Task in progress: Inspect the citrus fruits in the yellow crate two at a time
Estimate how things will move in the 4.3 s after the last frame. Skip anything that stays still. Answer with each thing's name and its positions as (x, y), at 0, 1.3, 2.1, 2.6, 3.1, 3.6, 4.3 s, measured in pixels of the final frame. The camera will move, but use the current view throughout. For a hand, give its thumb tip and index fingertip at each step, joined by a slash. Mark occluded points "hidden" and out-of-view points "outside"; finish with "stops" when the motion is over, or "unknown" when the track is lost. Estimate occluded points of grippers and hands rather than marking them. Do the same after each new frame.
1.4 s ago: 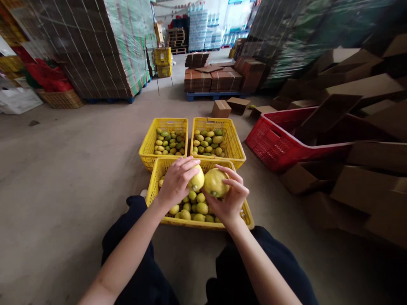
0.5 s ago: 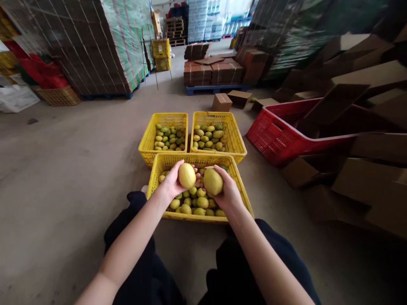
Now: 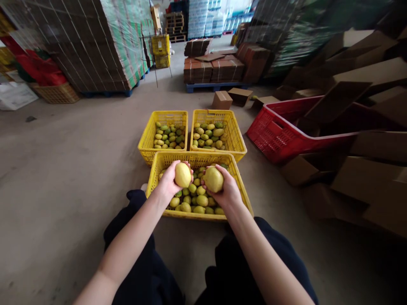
yellow oval lemon: (182, 175) (179, 167) (179, 167) (181, 172) (184, 169) (183, 168) (188, 170)
large yellow lemon: (214, 180) (206, 175) (206, 177) (210, 180) (208, 176) (210, 177) (215, 175)
left hand: (181, 161)/(185, 162) (173, 161)/(178, 159) (175, 159)/(182, 159) (181, 157)/(186, 160) (182, 155)/(182, 159) (181, 157)/(190, 153) (183, 159)/(187, 152)
right hand: (214, 166)/(209, 167) (210, 167)/(207, 168) (207, 169)/(205, 168) (215, 163)/(205, 169) (211, 165)/(208, 167) (215, 164)/(205, 165) (223, 162)/(219, 158)

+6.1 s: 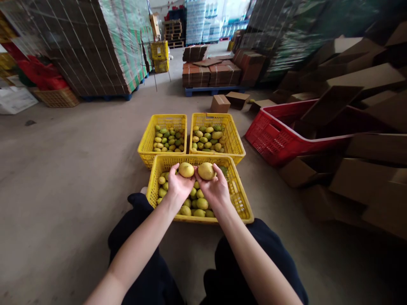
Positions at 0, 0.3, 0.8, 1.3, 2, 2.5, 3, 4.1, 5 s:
yellow oval lemon: (186, 170) (188, 170) (188, 167) (188, 166) (186, 162) (187, 161) (186, 160) (187, 163) (185, 174)
large yellow lemon: (206, 171) (207, 170) (211, 169) (212, 167) (213, 168) (212, 169) (215, 168) (215, 171) (215, 178)
left hand: (180, 163)/(186, 162) (187, 161)/(189, 162) (195, 163)/(193, 161) (196, 164)/(194, 161) (201, 168)/(188, 152) (204, 172)/(185, 147) (197, 162)/(186, 151) (188, 156)/(188, 149) (181, 163)/(185, 156)
right hand: (211, 164)/(211, 164) (207, 166)/(212, 163) (209, 166)/(212, 162) (211, 165)/(212, 162) (207, 168)/(212, 164) (205, 170)/(213, 164) (206, 172)/(216, 163) (215, 167)/(218, 154) (223, 165)/(219, 162)

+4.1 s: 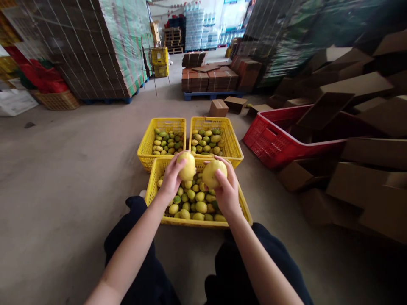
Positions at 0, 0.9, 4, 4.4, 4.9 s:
yellow oval lemon: (186, 166) (184, 177) hidden hidden hidden
large green lemon: hidden hidden hidden (176, 192) (206, 198)
left hand: (187, 160)/(187, 152) (180, 166)/(185, 159) (178, 182)/(177, 178) (181, 193)/(179, 189) (177, 169)/(176, 172)
right hand: (214, 171)/(216, 157) (221, 168)/(217, 166) (229, 173)/(228, 171) (227, 174)/(225, 174) (206, 181)/(200, 185)

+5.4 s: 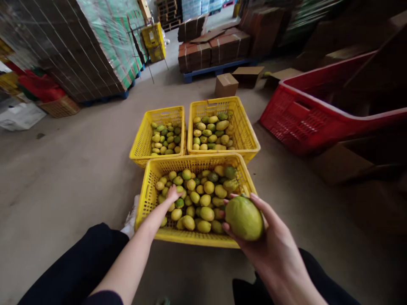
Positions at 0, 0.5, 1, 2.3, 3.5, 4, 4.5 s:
large green lemon: (244, 219) (221, 222) (192, 237) (172, 249) (181, 215) stops
small pale yellow lemon: (180, 191) (175, 185) (146, 220) (140, 228) (160, 208) stops
left hand: (186, 194)/(178, 190) (179, 195)/(177, 181) (142, 203)/(155, 203) (137, 205)/(150, 215) (150, 197)/(171, 201) (151, 199)/(167, 198) (152, 200)/(167, 198)
right hand: (244, 195)/(234, 195) (221, 200)/(216, 199) (191, 214)/(185, 211) (172, 220)/(164, 226) (183, 200)/(176, 203) (184, 199)/(179, 201) (184, 200)/(180, 200)

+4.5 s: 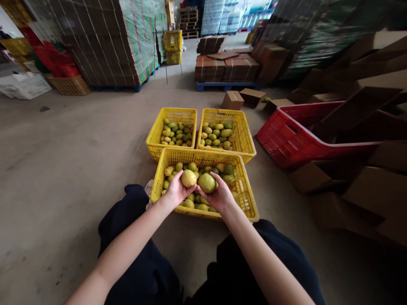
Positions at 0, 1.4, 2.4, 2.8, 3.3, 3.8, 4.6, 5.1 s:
large green lemon: (207, 183) (208, 184) (209, 175) (210, 178) (210, 177) (212, 178) (209, 184) (210, 186)
small pale yellow lemon: (188, 179) (189, 180) (190, 173) (191, 174) (191, 174) (187, 176) (181, 177) (180, 177)
left hand: (183, 171)/(193, 172) (186, 170)/(197, 173) (200, 181)/(195, 165) (200, 180)/(197, 166) (200, 181)/(198, 167) (190, 166)/(191, 167) (177, 165)/(182, 168) (177, 168)/(182, 170)
right hand: (209, 173)/(206, 173) (207, 174)/(203, 174) (202, 181)/(210, 166) (204, 181)/(209, 170) (204, 182)/(209, 169) (208, 171)/(214, 171) (213, 174)/(209, 175) (215, 176)/(211, 177)

